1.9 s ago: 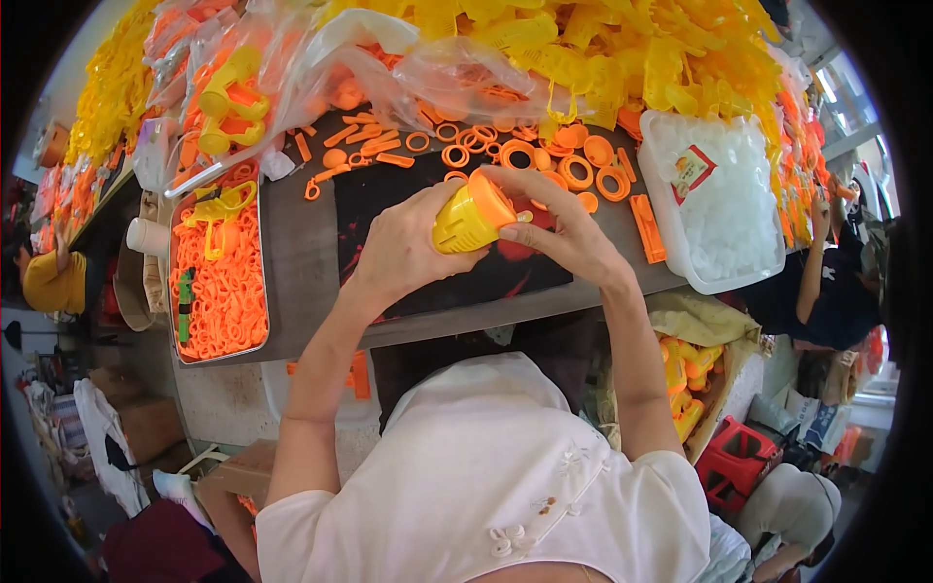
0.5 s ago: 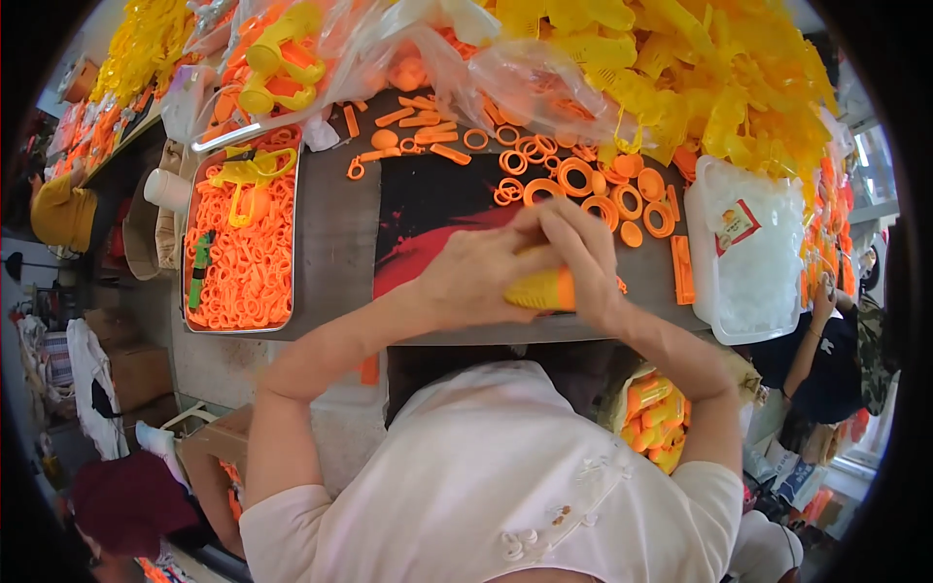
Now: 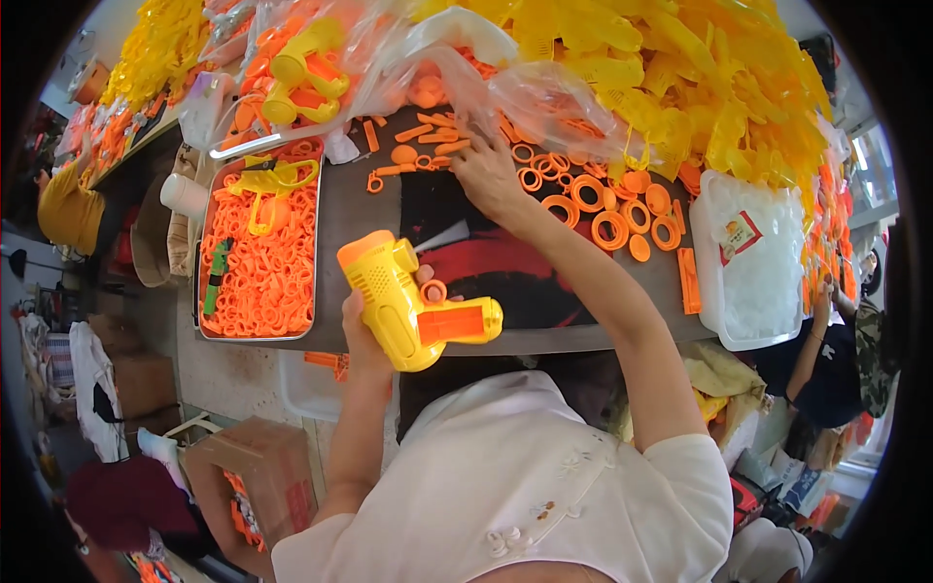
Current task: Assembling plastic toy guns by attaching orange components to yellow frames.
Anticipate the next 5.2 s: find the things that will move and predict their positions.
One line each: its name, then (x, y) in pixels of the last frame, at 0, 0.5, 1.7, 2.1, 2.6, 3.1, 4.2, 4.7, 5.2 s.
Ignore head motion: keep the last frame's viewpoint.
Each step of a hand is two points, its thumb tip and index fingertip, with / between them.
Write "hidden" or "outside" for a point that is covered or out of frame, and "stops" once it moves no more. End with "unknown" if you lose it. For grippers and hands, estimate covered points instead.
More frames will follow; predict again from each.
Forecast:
yellow toy gun: (405, 309) (496, 218) (525, 249) (483, 250) (510, 256) (536, 267) (546, 303) (478, 278) (510, 277)
large orange ring: (366, 248) (463, 170) hidden hidden hidden hidden hidden hidden hidden
orange strip with round end: (450, 147) (562, 248) (522, 266) hidden hidden hidden hidden hidden hidden
orange dome cap: hidden hidden hidden hidden hidden (552, 252) (558, 294) (471, 259) (503, 250)
small orange oval cap: hidden hidden hidden hidden hidden hidden hidden (620, 186) (587, 257)
left hand: (357, 285)/(412, 246) (462, 204)/(469, 180) (492, 279)/(492, 224) (493, 280)/(465, 224) (514, 287)/(500, 230) (547, 287)/(536, 228) (545, 324)/(554, 273) (496, 300)/(456, 234) (520, 301)/(491, 227)
right hand: (460, 170)/(463, 160) (574, 247)/(573, 249) (532, 291)/(558, 235) (663, 201)/(665, 184) (660, 182)/(664, 177) (573, 279)/(579, 275) (569, 220)/(567, 220) (612, 201)/(615, 177) (587, 279)/(584, 240)

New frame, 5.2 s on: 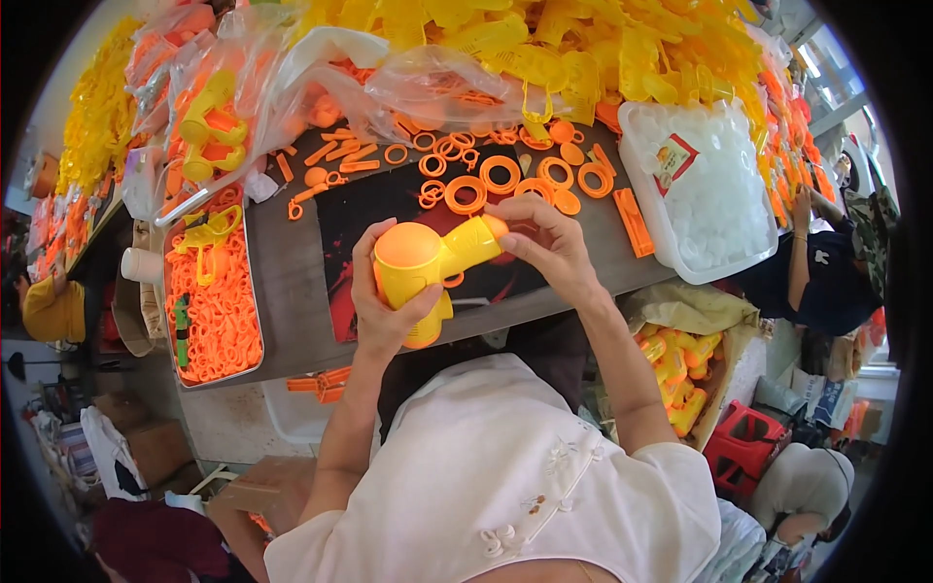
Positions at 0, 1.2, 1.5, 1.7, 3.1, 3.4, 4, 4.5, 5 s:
yellow toy gun: (420, 268) (397, 306) (375, 324) (366, 316) (438, 248) (438, 244) (437, 253) (406, 266) (408, 263)
large orange ring: hidden (350, 259) (328, 283) (322, 274) (422, 214) (427, 208) (449, 227) (456, 246) (452, 247)
small orange oval cap: (496, 227) (487, 292) (468, 313) (464, 306) hidden hidden hidden hidden hidden
small orange ring: hidden hidden (435, 164) (434, 160) (456, 241) (459, 241) hidden hidden hidden
left hand: (438, 289)/(389, 225) (384, 275)/(373, 254) (355, 298)/(350, 274) (353, 289)/(350, 267) (470, 248)/(402, 187) (465, 245)/(415, 190) (468, 265)/(430, 183) (398, 288)/(384, 255) (388, 290)/(381, 259)
right hand: (501, 249)/(489, 211) (451, 247)/(460, 239) (438, 170)/(439, 159) (446, 172)/(447, 160) (458, 264)/(454, 229) (463, 248)/(458, 209) (490, 233)/(452, 226) (443, 166)/(444, 156) (555, 150)/(555, 141)

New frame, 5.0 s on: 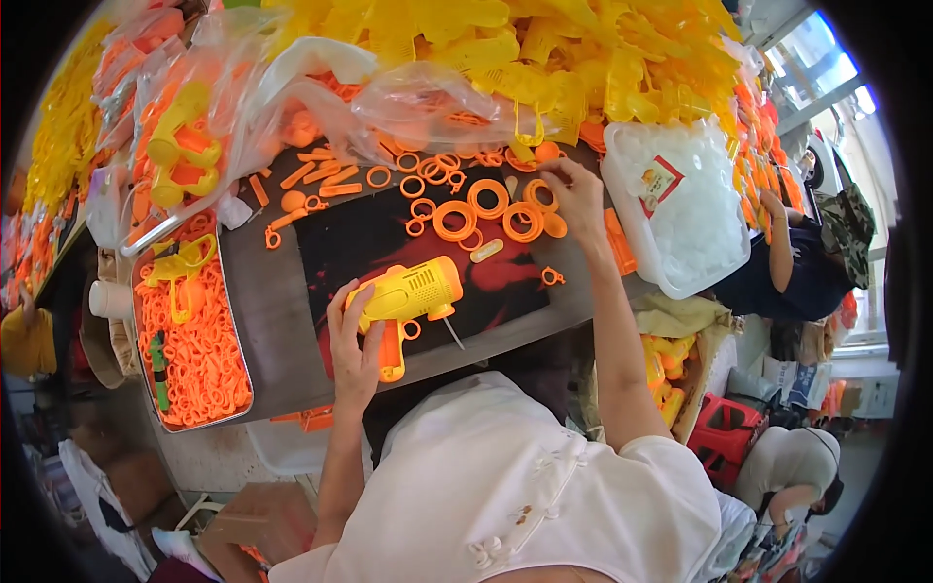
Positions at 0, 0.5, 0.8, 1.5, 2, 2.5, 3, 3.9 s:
yellow toy gun: (404, 296) (404, 298) (411, 295) (460, 283) (443, 288) (439, 298) (450, 287) (441, 293)
large orange ring: (450, 278) (451, 278) (459, 275) (516, 266) (508, 267) (501, 267) (494, 267) (479, 270)
orange oval loop: hidden hidden hidden (416, 235) (384, 232) stops
orange oval loop: hidden hidden hidden (427, 240) (443, 264) (428, 276) (434, 289) hidden
left hand: (379, 321)/(371, 289) (378, 322)/(368, 290) (385, 318)/(375, 285) (404, 260)/(392, 228) (420, 279)/(414, 254) (436, 279)/(430, 258) (418, 293)/(414, 271) (497, 226)/(496, 210)
right hand: (543, 172)/(542, 163) (466, 125)/(456, 114) (467, 130)/(460, 119) (410, 231)/(403, 232) (451, 268)/(451, 258) (446, 269)/(450, 262) (509, 181)/(516, 170) (518, 235)/(523, 227)

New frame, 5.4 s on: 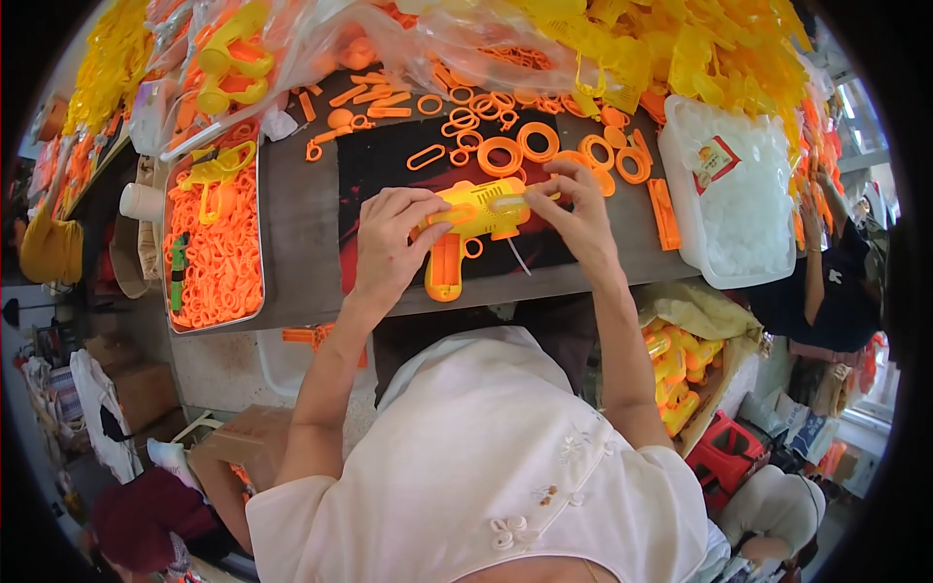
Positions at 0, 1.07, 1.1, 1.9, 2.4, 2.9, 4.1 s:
yellow toy gun: (469, 216) (455, 220) (456, 220) (400, 217) (432, 226) (428, 228) (421, 229)
small orange oval cap: hidden hidden hidden (456, 257) (491, 268) hidden (506, 263)
orange oval loop: (426, 156) (426, 156) (426, 156) (429, 155) (427, 190) hidden hidden
small oval sticker: (507, 203) (454, 215) (455, 215) hidden hidden hidden hidden
small oval sticker: hidden hidden hidden hidden (543, 191) (543, 191) (529, 168)
left hand: (445, 229)/(440, 210) (446, 236)/(446, 210) (447, 236)/(447, 211) (395, 243)/(373, 190) (406, 200)/(414, 182) (433, 216)/(426, 188) (534, 186)/(528, 175)
right hand: (525, 196)/(533, 198) (472, 210)/(471, 179) (472, 211)/(471, 181) (438, 152)/(434, 138) (450, 209)/(454, 204) (447, 207)/(452, 203) (524, 209)/(527, 198)

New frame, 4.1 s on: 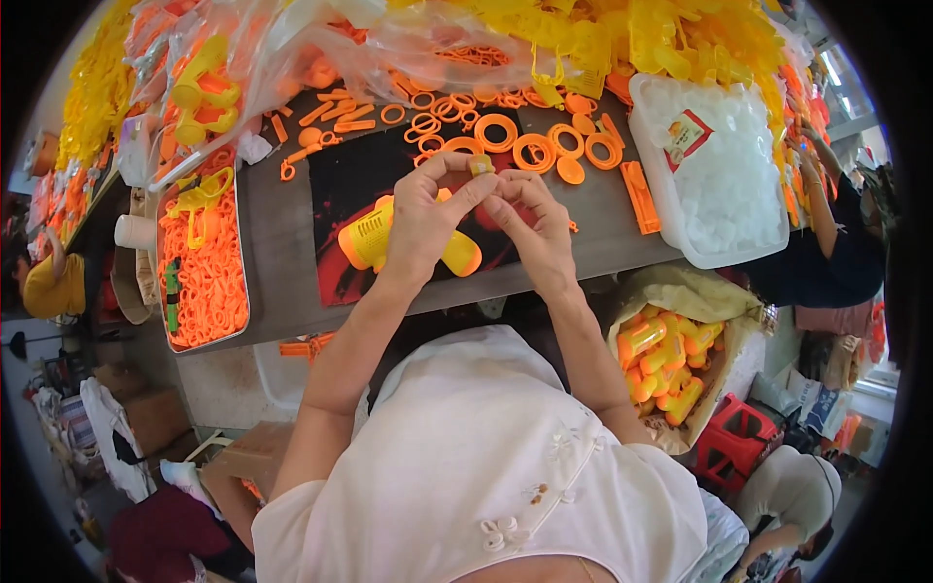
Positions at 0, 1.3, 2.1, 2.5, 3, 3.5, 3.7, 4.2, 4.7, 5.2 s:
yellow toy gun: (386, 238) (416, 223) (424, 224) (556, 304) (703, 371) hidden hidden hidden hidden hidden
yellow toy gun: (198, 76) (198, 76) (198, 76) (198, 76) (198, 76) (198, 76) (198, 76) (206, 71) (174, 137) (406, 203)
large orange ring: (351, 248) hidden hidden (502, 279) hidden hidden hidden hidden hidden hidden
orange oval loop: hidden (423, 211) (426, 219) (563, 306) hidden hidden hidden hidden hidden hidden
small oval sticker: (481, 166) (418, 211) (420, 218) (570, 305) hidden hidden hidden hidden hidden hidden
large orange ring: hidden hidden hidden (493, 132) (493, 132) (493, 132) (493, 132) (493, 132) (501, 134) (465, 160)
left hand: (490, 183)/(485, 173) (410, 229)/(397, 218) (411, 234)/(404, 219) (352, 254)/(356, 239) (414, 256)/(420, 246) (348, 249)/(344, 237) (219, 230)/(215, 221) (196, 84)/(199, 56) (158, 144)/(153, 129) (428, 232)/(401, 163)
right hand: (484, 207)/(488, 196) (447, 205)/(446, 195) (432, 208)/(430, 186) (565, 325)/(578, 281) (697, 366)/(712, 377) (494, 218)/(489, 206) (503, 217)/(499, 208) (493, 215)/(489, 207) (511, 152)/(510, 137) (481, 110)/(448, 125)

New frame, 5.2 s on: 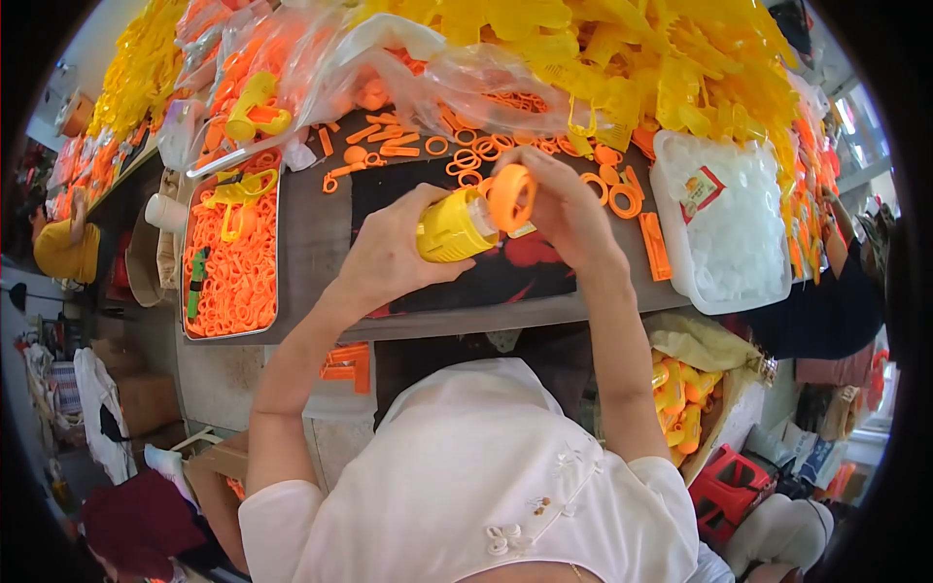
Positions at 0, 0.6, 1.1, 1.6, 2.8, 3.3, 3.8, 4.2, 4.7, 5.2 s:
yellow toy gun: (452, 229) (470, 219) (469, 215) (470, 213) (359, 272) (393, 219) (420, 216) (433, 235) (434, 242) (427, 251)
large orange ring: (512, 197) (499, 203) (500, 203) (497, 198) (328, 222) (356, 180) (392, 177) (387, 203) hidden hidden
orange strip with round end: hidden hidden hidden (407, 147) (398, 149) (419, 226) (433, 238) (442, 259) hidden hidden
left hand: (467, 258)/(450, 191) (479, 251)/(472, 194) (484, 250)/(476, 192) (484, 246)/(472, 188) (340, 264)/(346, 225) (341, 207)/(385, 186) (447, 232)/(390, 180) (417, 252)/(339, 194) (437, 281)/(415, 225) (438, 286)/(410, 235)
right hand: (530, 153)/(499, 163) (495, 195)/(483, 178) (501, 210)/(487, 165) (497, 207)/(487, 164) (412, 146)/(411, 136) (443, 231)/(441, 213) (453, 254)/(464, 211) (442, 283)/(459, 208) (619, 192)/(623, 180) (603, 169)/(608, 161)

